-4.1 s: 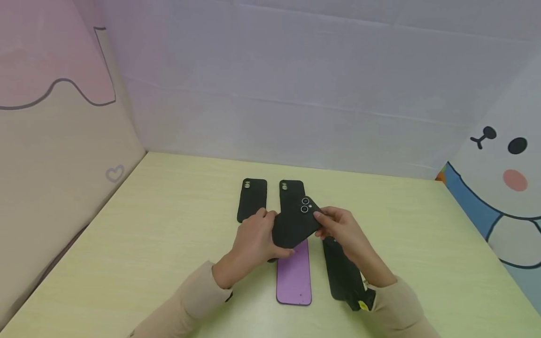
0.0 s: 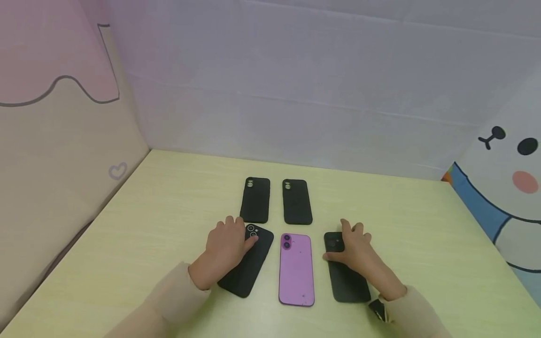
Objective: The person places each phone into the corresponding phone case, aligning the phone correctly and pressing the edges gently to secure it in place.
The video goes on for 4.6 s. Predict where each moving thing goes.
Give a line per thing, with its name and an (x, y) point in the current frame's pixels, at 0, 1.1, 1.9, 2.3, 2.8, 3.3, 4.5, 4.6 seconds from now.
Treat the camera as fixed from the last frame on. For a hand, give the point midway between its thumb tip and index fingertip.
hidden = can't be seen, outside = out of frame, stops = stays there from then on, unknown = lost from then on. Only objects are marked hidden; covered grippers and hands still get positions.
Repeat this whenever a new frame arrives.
black phone: (347, 268) (343, 265) (340, 266) (339, 265) (335, 264) (336, 262) (337, 244) (336, 241)
left hand: (246, 235) (252, 209) (256, 207) (257, 205) (256, 200) (249, 198) (248, 193) (250, 192)
right hand: (334, 238) (340, 236) (340, 242) (338, 241) (339, 240) (340, 236) (342, 225) (342, 222)

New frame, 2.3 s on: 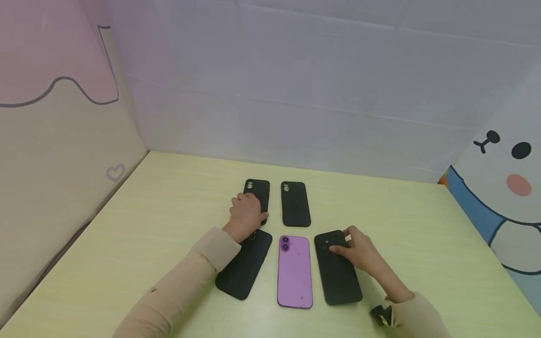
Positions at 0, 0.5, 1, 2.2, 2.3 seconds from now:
black phone: (337, 267) (334, 266) (334, 264) (335, 246) (334, 242)
left hand: (256, 207) (255, 202) (247, 200) (247, 194) (249, 194)
right hand: (336, 242) (337, 241) (339, 238) (340, 227) (341, 223)

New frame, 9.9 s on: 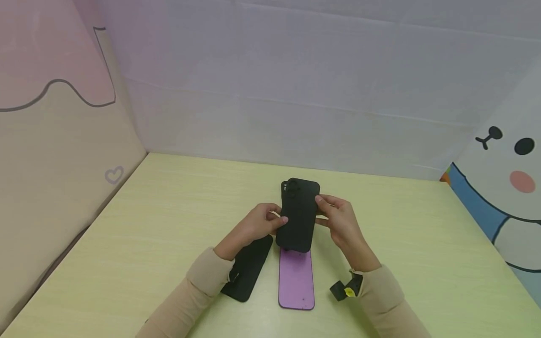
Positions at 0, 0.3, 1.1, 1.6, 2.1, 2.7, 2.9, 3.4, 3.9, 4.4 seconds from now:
black phone: (298, 215) (300, 212) (299, 214) (300, 213) (301, 208) (302, 201) (302, 200) (300, 198) stops
black phone case: (298, 215) (300, 212) (299, 214) (300, 213) (301, 208) (302, 201) (302, 200) (300, 198) stops
right hand: (314, 198) (316, 196) (317, 194) (320, 194) (322, 193) (328, 189) (328, 188) (325, 187) stops

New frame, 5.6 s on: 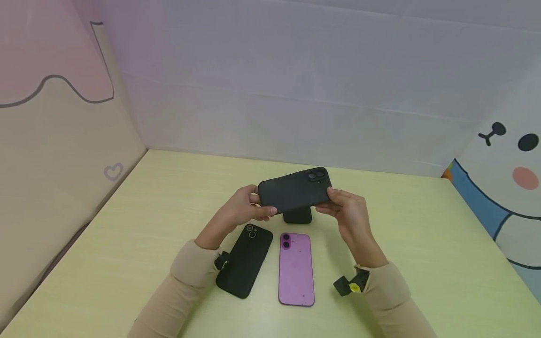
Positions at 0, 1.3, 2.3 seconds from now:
left hand: (270, 204) (264, 191) (265, 193)

